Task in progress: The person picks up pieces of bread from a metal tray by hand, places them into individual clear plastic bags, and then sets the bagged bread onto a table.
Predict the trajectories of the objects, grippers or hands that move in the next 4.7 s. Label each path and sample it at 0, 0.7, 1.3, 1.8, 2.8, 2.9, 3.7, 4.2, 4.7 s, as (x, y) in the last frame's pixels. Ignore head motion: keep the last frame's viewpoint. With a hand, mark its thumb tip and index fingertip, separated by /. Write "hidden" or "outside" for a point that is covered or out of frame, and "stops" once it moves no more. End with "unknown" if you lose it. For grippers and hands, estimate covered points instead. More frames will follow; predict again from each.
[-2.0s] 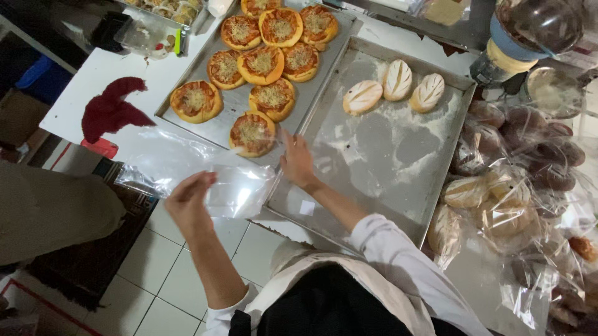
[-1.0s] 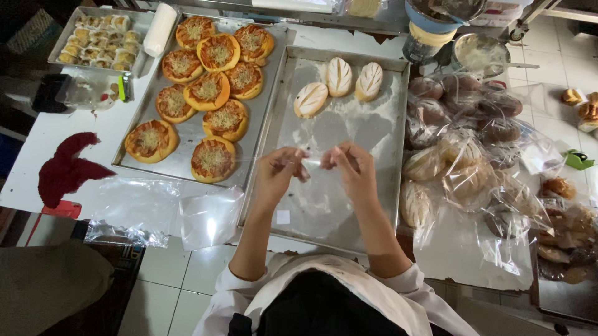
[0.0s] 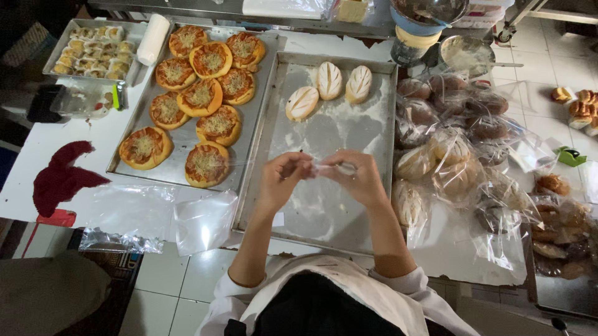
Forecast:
clear plastic bag: (318, 173) (319, 166) (331, 177) (318, 181) (326, 191) (327, 190) (328, 182) (325, 224) (270, 193)
left hand: (307, 164)/(310, 158) (314, 172)/(316, 164) (328, 175)/(326, 168) (320, 180)/(318, 170) (325, 180)/(323, 178) (325, 179)/(321, 177) (356, 211)/(357, 203) (313, 210)/(317, 204) (256, 196)/(255, 194)
right hand: (323, 171)/(325, 166) (324, 166)/(321, 167) (340, 161)/(339, 162) (333, 187)/(326, 176) (325, 210)/(326, 198) (326, 203)/(326, 196) (319, 209)/(314, 187) (320, 250)/(307, 222) (314, 138)/(309, 109)

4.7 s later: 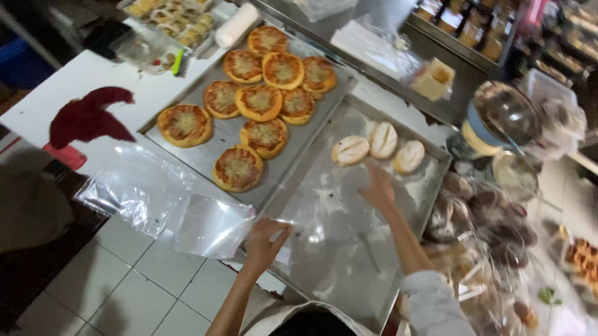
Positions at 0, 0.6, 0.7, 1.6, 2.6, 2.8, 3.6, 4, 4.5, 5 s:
oval scored powdered bread: (350, 150) (343, 152) (344, 156) (370, 233) (369, 275) (380, 268) (363, 258) (354, 250) (440, 291) outside
clear plastic bag: (304, 233) (303, 234) (306, 232) (325, 228) (373, 274) (383, 268) (361, 257) (356, 255) (441, 294) outside
left hand: (289, 231)/(288, 227) (289, 225)/(287, 223) (290, 224)/(289, 222) (306, 221)/(307, 218) (362, 262)/(368, 249) (328, 240)/(297, 219) (344, 261)/(352, 239) (344, 264)/(352, 258) (358, 272)/(363, 261) (332, 245)/(336, 242)
right hand: (358, 190)/(367, 161) (345, 167)/(345, 133) (347, 172)/(348, 137) (371, 247)/(383, 232) (362, 297)/(385, 261) (372, 292)/(402, 265) (368, 288)/(401, 268) (367, 283)/(400, 264) (454, 325)/(458, 302) outside

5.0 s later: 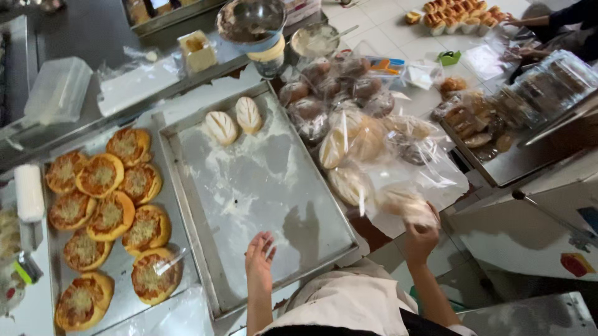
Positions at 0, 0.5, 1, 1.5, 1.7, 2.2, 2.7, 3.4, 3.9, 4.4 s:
oval scored powdered bread: (407, 207) (393, 201) stops
clear plastic bag: hidden hidden (176, 279) (170, 292) (161, 296) (147, 304) (228, 250) (251, 242) (259, 238) (262, 239)
left hand: (258, 240)/(262, 233) (194, 285)/(181, 287) (213, 303)/(194, 300) (189, 290)/(171, 309) (175, 299)/(169, 306) (145, 324)/(141, 325) (223, 252)/(224, 246) (250, 243)/(248, 241) (245, 240)/(247, 241) (258, 238)/(257, 244)
right hand: (406, 218)/(416, 210) (421, 221)/(427, 216) (347, 216)/(353, 205) (330, 214)/(336, 201) (330, 216)/(335, 201) (327, 208)/(331, 193) (258, 232)/(248, 206) (265, 218)/(263, 221) (271, 229)/(265, 235) (276, 221)/(266, 223)

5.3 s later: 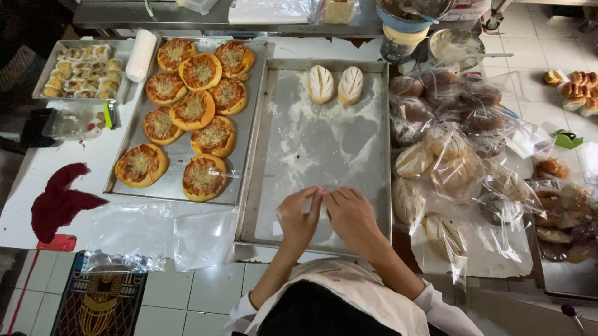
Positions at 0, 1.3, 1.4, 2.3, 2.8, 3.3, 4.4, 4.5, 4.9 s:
oval scored powdered bread: (320, 84) (320, 84) (320, 84) (307, 82) (314, 139) (346, 174) (330, 195) (332, 194) (328, 187)
clear plastic bag: (320, 198) (313, 208) (305, 205) (265, 178) (263, 170) (287, 186) (326, 191) (328, 190) (320, 182)
left hand: (320, 192)/(317, 187) (303, 194)/(305, 188) (286, 184)/(286, 181) (255, 177)/(255, 175) (244, 169)/(244, 169) (261, 176)/(262, 174) (307, 199)/(311, 176) (301, 191)/(295, 168) (297, 183)/(281, 172)
right hand: (327, 208)/(324, 197) (306, 239)/(293, 205) (306, 221)/(294, 197) (302, 100)/(322, 67) (321, 149)/(350, 127) (362, 189)/(390, 148) (334, 222)/(346, 173) (336, 219)/(349, 175) (326, 214)/(355, 173)

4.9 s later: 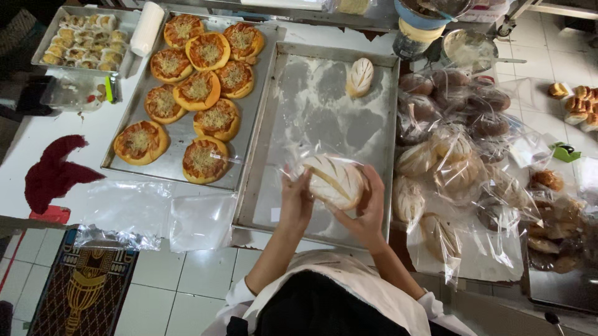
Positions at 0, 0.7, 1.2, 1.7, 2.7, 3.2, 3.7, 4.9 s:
oval scored powdered bread: (335, 181) (324, 166) (329, 169) (496, 162) (489, 164) stops
clear plastic bag: (327, 175) (320, 165) (330, 173) (498, 166) (496, 171) stops
clear plastic bag: (224, 166) (224, 166) (224, 166) (224, 166) (224, 197) (240, 180) (289, 192) (323, 193)
left hand: (304, 175)/(288, 162) (318, 185)/(317, 163) (334, 192)/(332, 171) (357, 197)/(360, 189) (226, 207)/(220, 204) (242, 177)/(237, 175) (293, 182)/(290, 173) (315, 180)/(318, 183)
right hand: (332, 207)/(364, 170) (342, 190)/(358, 163) (340, 194)/(360, 165) (490, 187)/(508, 191) (504, 188)/(537, 190) (500, 183)/(524, 185) (354, 175)/(361, 148) (366, 178)/(343, 181)

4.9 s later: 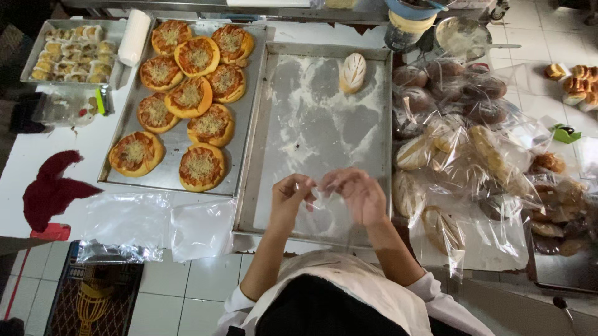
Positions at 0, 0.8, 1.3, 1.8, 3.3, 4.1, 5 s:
clear plastic bag: (320, 194) (327, 198) (325, 200) (332, 203) (355, 196) (277, 167) (283, 160)
left hand: (311, 182)/(314, 185) (321, 189)/(323, 180) (323, 186)/(326, 184) (332, 191)/(338, 188) (323, 193)/(333, 181) (262, 168)/(259, 166) (268, 166)/(264, 164)
right hand: (361, 179)/(339, 183) (331, 200)/(327, 191) (330, 202)/(331, 196) (331, 216)/(336, 214) (324, 234)/(304, 189) (339, 105)/(368, 89) (347, 70)/(371, 67)

